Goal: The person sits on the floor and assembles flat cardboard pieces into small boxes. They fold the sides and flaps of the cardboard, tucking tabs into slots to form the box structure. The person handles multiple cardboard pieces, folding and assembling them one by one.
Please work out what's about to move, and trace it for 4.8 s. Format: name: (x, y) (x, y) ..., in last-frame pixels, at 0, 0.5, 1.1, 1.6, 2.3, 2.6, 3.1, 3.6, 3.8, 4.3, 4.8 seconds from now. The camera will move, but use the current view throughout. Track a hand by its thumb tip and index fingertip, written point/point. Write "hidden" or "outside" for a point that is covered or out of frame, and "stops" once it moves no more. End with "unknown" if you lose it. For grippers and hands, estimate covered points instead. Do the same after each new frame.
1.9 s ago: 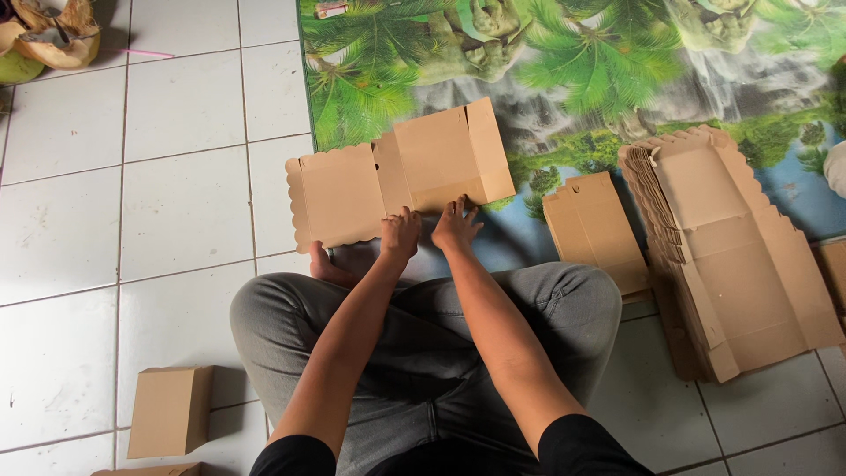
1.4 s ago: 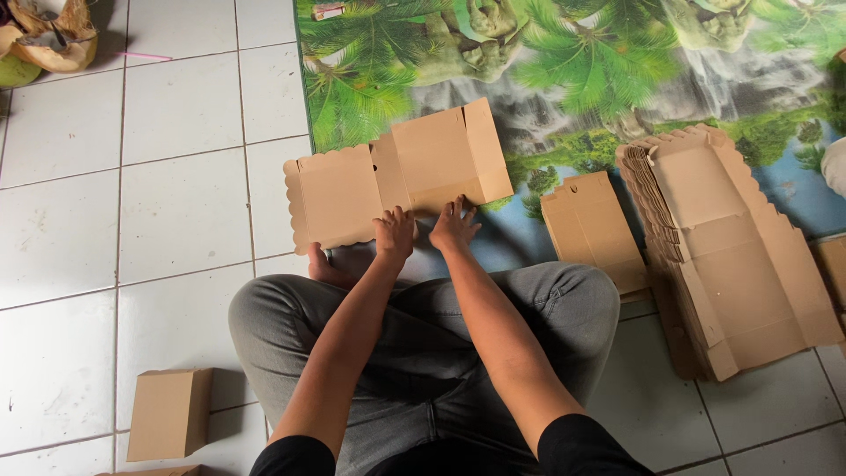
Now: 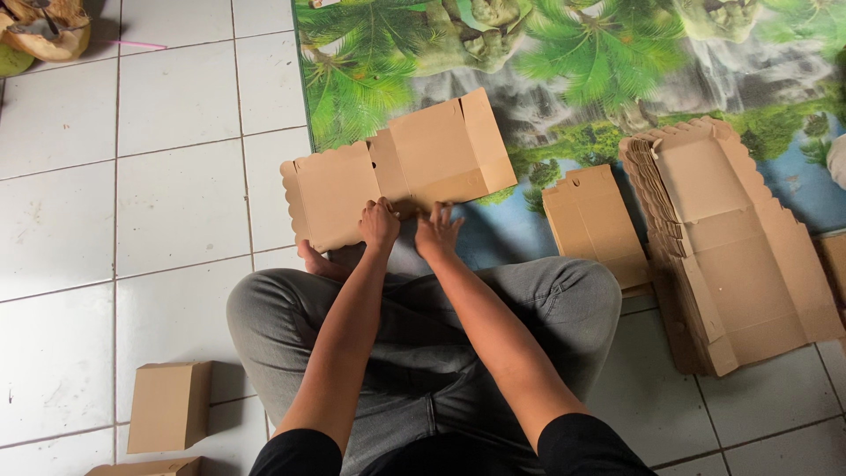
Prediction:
flat brown cardboard box blank with scalloped lid: (397, 168) (397, 168) (397, 166) (397, 166) (396, 165) (392, 161) (372, 160) (365, 146) stops
left hand: (398, 213)/(389, 213) (391, 212)/(388, 214) (396, 201)/(387, 213) (394, 195)/(386, 212) (421, 230)/(410, 207) (423, 231)/(405, 208) (426, 219)/(400, 200) (425, 225)/(400, 196) (418, 225)/(398, 197) (409, 208)/(402, 192) (409, 217)/(400, 193)
right hand: (421, 227)/(418, 216) (410, 229)/(412, 232) (407, 232)/(410, 235) (402, 234)/(402, 234) (438, 225)/(432, 198) (475, 186)/(492, 167) (457, 222)/(460, 215) (456, 196)/(470, 193) (463, 202)/(473, 196) (427, 230)/(429, 227) (430, 230)/(428, 216)

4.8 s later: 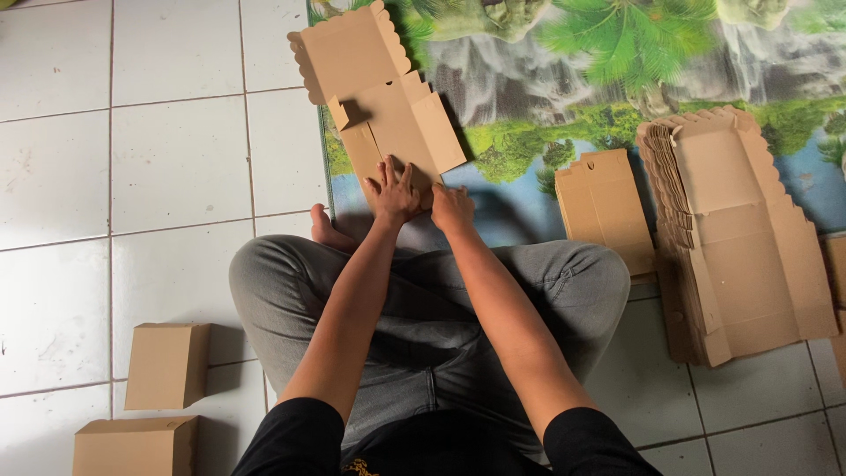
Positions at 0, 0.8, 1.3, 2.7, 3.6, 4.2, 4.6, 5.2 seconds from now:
left hand: (416, 191)/(408, 165) (419, 192)/(406, 166) (419, 193)/(406, 165) (414, 194)/(397, 164) (417, 206)/(408, 177) (420, 214)/(415, 186) (420, 222)/(415, 185) (433, 222)/(416, 183)
right hand: (438, 205)/(436, 191) (428, 226)/(424, 218) (430, 216)/(430, 197) (425, 215)/(424, 208) (420, 212)/(415, 209) (424, 219)/(422, 215) (426, 204)/(425, 201) (422, 175)/(425, 170)

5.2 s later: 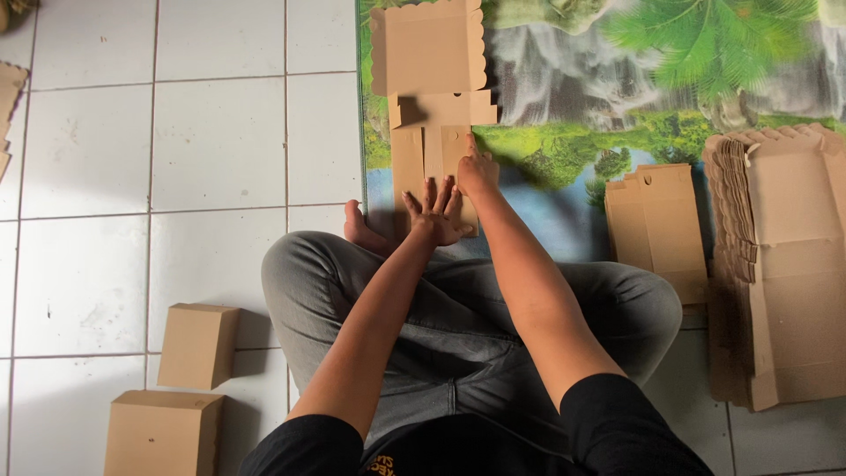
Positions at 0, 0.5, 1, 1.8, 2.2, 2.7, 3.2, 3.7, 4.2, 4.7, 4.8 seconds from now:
left hand: (471, 230)/(456, 187) (470, 226)/(456, 188) (455, 228)/(457, 193) (473, 239)/(456, 196) (476, 237)/(456, 195) (470, 236)/(459, 195) (475, 239)/(457, 196) (460, 234)/(458, 195) (454, 230)/(459, 202) stops
right hand: (464, 178)/(467, 172) (457, 186)/(466, 176) (473, 238)/(473, 206) (477, 195)/(474, 158) (479, 186)/(474, 170) (474, 237)/(480, 211) (481, 262)/(483, 257) (480, 250)/(473, 236) (478, 245)/(472, 234) (476, 243)/(467, 221) (478, 235)/(469, 223)

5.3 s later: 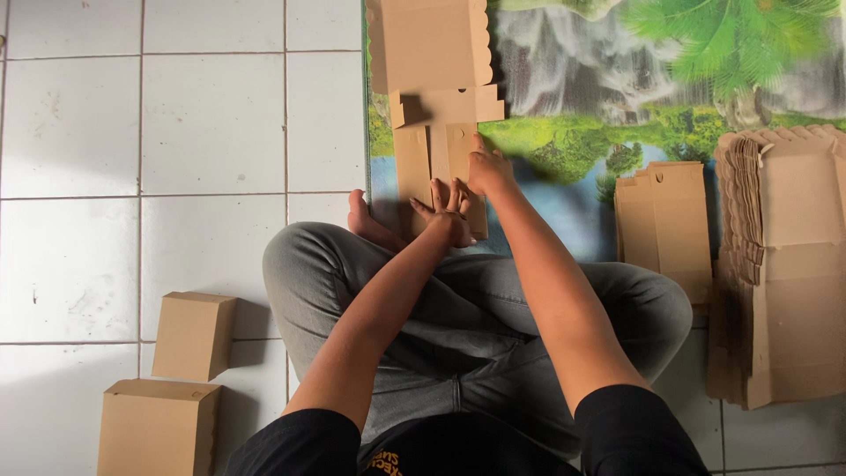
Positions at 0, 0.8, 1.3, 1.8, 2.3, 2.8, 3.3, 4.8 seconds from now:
left hand: (469, 237)/(466, 201) (480, 181)/(467, 161) (464, 169)/(456, 125) (462, 175)/(465, 128) (467, 170)/(466, 126) (465, 182)/(467, 131) (470, 168)/(462, 129) (491, 211)/(491, 151)
right hand: (476, 180)/(473, 166) (484, 167)/(475, 160) (472, 159)/(474, 149) (469, 161)/(468, 154) (467, 152)/(472, 137) (465, 178)/(473, 155) (467, 142)/(469, 130) (466, 246)/(465, 250)

